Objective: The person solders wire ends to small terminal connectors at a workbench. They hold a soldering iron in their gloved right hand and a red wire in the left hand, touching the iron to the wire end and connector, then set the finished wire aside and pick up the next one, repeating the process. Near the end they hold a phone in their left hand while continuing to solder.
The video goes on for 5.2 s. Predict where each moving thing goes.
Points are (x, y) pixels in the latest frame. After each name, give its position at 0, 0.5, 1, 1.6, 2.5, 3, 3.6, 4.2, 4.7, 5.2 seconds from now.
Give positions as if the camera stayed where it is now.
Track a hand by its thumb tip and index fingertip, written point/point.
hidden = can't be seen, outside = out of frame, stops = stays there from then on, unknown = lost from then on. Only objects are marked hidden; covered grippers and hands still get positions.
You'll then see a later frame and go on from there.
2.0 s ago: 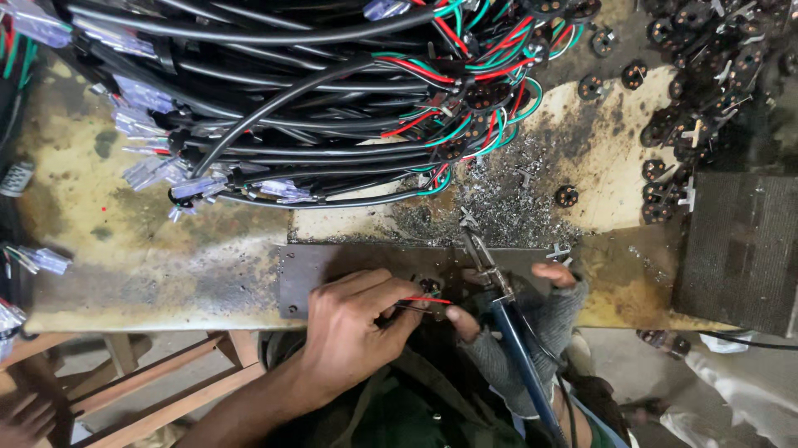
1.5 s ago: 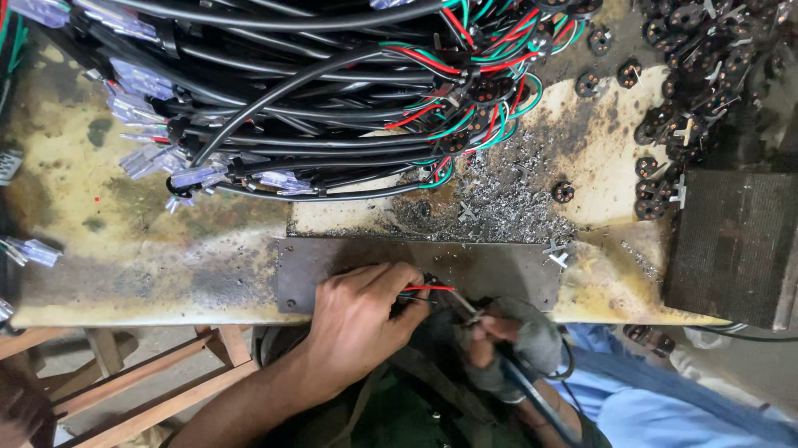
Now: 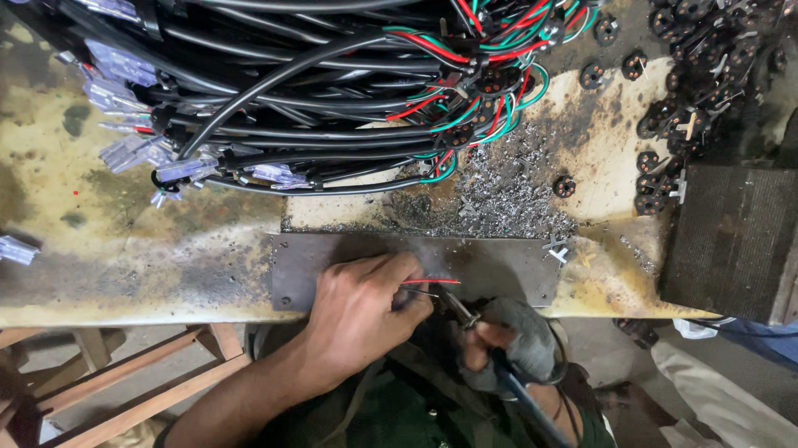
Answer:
blue-handled soldering iron: (501, 365) (489, 374) (477, 355) (492, 352) (509, 324) (511, 318) (507, 326) (467, 330) (477, 325) (480, 374)
black cable with red, green and white wires: (378, 310) (379, 309) (377, 311) (380, 311) (384, 315) (393, 306) (402, 254) (389, 327) stops
left hand: (424, 298)/(408, 281) (423, 295)/(409, 285) (425, 295)/(408, 285) (425, 296)/(411, 281) (432, 293)/(426, 280) (438, 273)/(435, 267) (428, 220)/(420, 222) (431, 297)/(428, 294) (419, 291)/(410, 286) (423, 290)/(408, 289)
right hand: (477, 329)/(480, 344) (475, 330)/(481, 334) (457, 332)/(464, 321) (446, 320)/(467, 315) (456, 284)/(500, 285) (458, 275)/(512, 278) (449, 291)/(495, 283) (472, 302)/(467, 303) (484, 280)/(462, 286) (461, 339)/(469, 335)

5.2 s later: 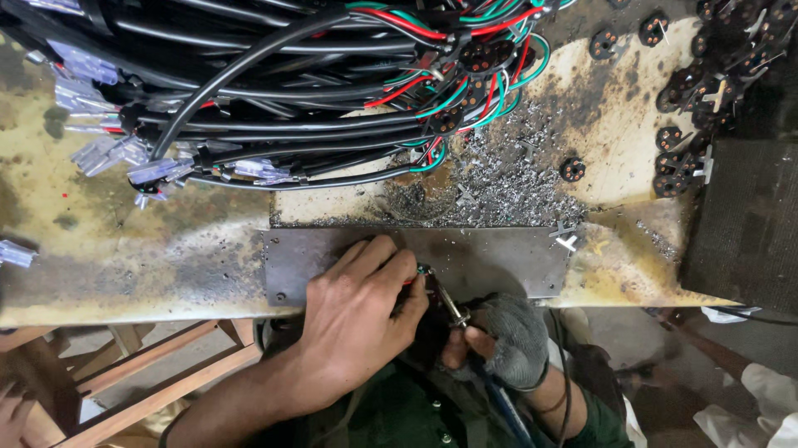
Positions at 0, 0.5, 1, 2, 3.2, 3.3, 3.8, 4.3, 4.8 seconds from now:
blue-handled soldering iron: (481, 367) (489, 368) (506, 359) (515, 355) (665, 247) (700, 211) (566, 290) (472, 332) (515, 301)
round black terminal connector: hidden hidden hidden hidden hidden hidden (517, 257) (506, 265) (460, 272)
right hand: (463, 330)/(468, 328) (468, 328)/(479, 325) (485, 315)/(489, 319) (493, 314)/(503, 304) (630, 207)/(666, 208) (678, 171)/(731, 165) (538, 267)/(554, 251) (485, 302)/(479, 284) (458, 283)/(515, 262)

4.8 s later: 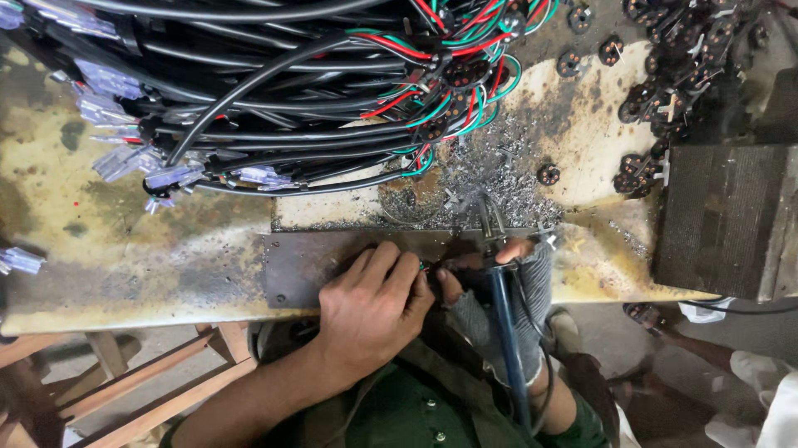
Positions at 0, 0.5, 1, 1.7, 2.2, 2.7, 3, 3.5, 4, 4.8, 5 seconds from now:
blue-handled soldering iron: (501, 294) (490, 294) (484, 296) (491, 294) (473, 297) (480, 305) (547, 302) (524, 298) (516, 303) stops
black cable with red, green and white wires: (383, 322) (382, 319) (369, 305) (240, 185) (235, 31) stops
black cable with red, green and white wires: hidden hidden hidden hidden hidden hidden (381, 335) (390, 317) (366, 322) (376, 317) (377, 316)
round black terminal connector: (450, 264) (448, 261) (452, 256) (454, 259) (434, 251) (436, 263) stops
left hand: (421, 279)/(410, 275) (418, 279)/(409, 277) (414, 275)/(404, 265) (314, 208)/(303, 148) (62, 242)/(2, 227) (14, 278)/outside (373, 349)/(376, 330) (438, 298)/(433, 291) (405, 293)/(406, 286) (424, 284)/(418, 275) (430, 289)/(426, 279)
right hand: (448, 279)/(500, 258) (441, 270)/(484, 259) (439, 269)/(479, 257) (439, 267)/(485, 251) (425, 266)/(468, 268) (435, 278)/(471, 278) (487, 271)/(538, 261) (463, 278)/(514, 261) (455, 274)/(505, 257) (451, 282)/(500, 268) (448, 280)/(500, 264)

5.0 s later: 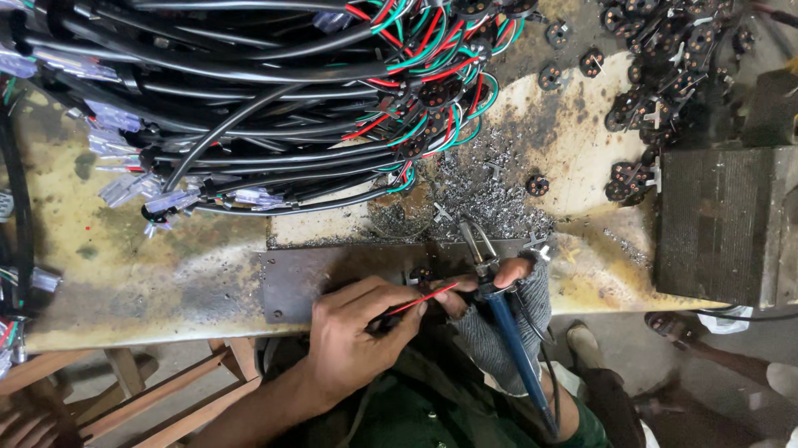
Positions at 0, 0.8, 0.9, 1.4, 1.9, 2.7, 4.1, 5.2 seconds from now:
blue-handled soldering iron: (503, 316) (488, 336) (493, 340) (504, 366) (512, 364) (494, 372) (469, 364) (490, 331)
left hand: (419, 306)/(415, 295) (413, 295)/(404, 290) (411, 299)/(402, 295) (412, 297)/(400, 293) stops
right hand: (441, 295)/(491, 278) (444, 329)/(493, 297) (456, 317)/(489, 298) (463, 331)/(474, 332) (497, 312)/(490, 325) (466, 346)/(467, 363) (435, 339)/(442, 327) (427, 315)/(455, 295)

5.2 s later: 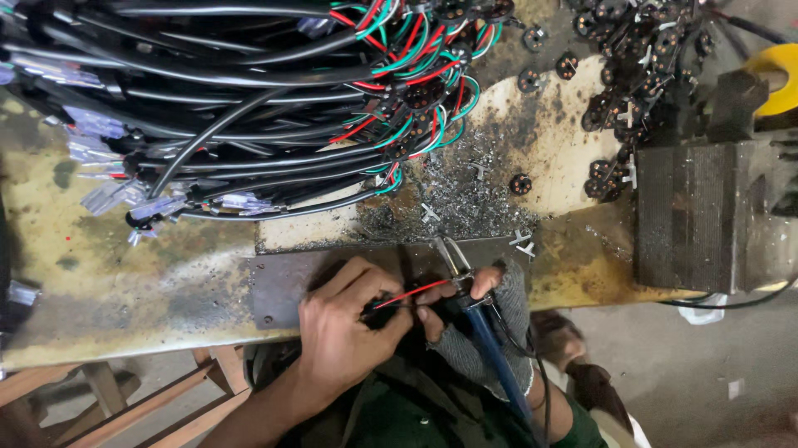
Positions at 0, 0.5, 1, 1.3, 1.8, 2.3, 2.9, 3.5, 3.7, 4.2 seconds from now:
black cable with red, green and white wires: (365, 324) (354, 334) (354, 327) (362, 335) (353, 263) (340, 304) (337, 290) stops
round black terminal connector: (408, 285) (408, 285) (407, 270) (407, 262) (406, 250) (397, 277) (387, 267) (390, 264) (387, 256) (384, 258)
left hand: (401, 300)/(390, 288) (399, 303)/(399, 290) (397, 317)/(396, 302) (409, 304)/(405, 298) (392, 219)/(377, 225) (377, 260)/(372, 261) (372, 243)/(360, 250) (371, 240)/(360, 247) (366, 238)/(355, 247) (364, 242)/(350, 256)
right hand: (418, 315)/(445, 293) (428, 292)/(476, 286) (425, 298)/(468, 275) (427, 300)/(472, 282) (429, 296)/(479, 279) (412, 297)/(458, 284) (411, 297)/(455, 286) (411, 298)/(457, 286) (412, 298)/(455, 286) (409, 298)/(420, 288)

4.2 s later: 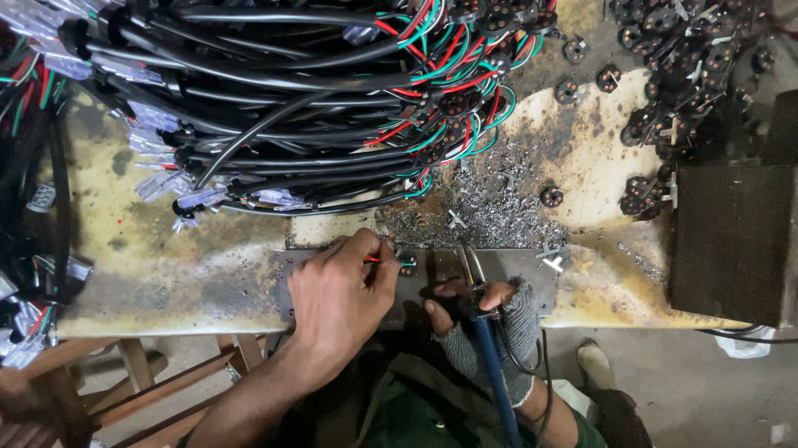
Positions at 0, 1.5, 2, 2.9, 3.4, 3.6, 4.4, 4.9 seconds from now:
blue-handled soldering iron: (486, 339) (471, 341) (470, 345) (487, 389) (504, 378) (506, 380) (506, 379) (611, 274)
black cable with red, green and white wires: (353, 294) (370, 342) (375, 344) stops
round black terminal connector: (407, 264) (414, 296) stops
left hand: (388, 247)/(373, 260) (420, 330)/(409, 327) (415, 304)/(403, 306) stops
right hand: (428, 305)/(441, 296) (486, 297)/(465, 308) (448, 316)/(457, 302) (459, 353)/(472, 359) (483, 351)/(493, 343) (478, 338)/(488, 345) (472, 353)/(469, 372) (579, 230)/(604, 232)

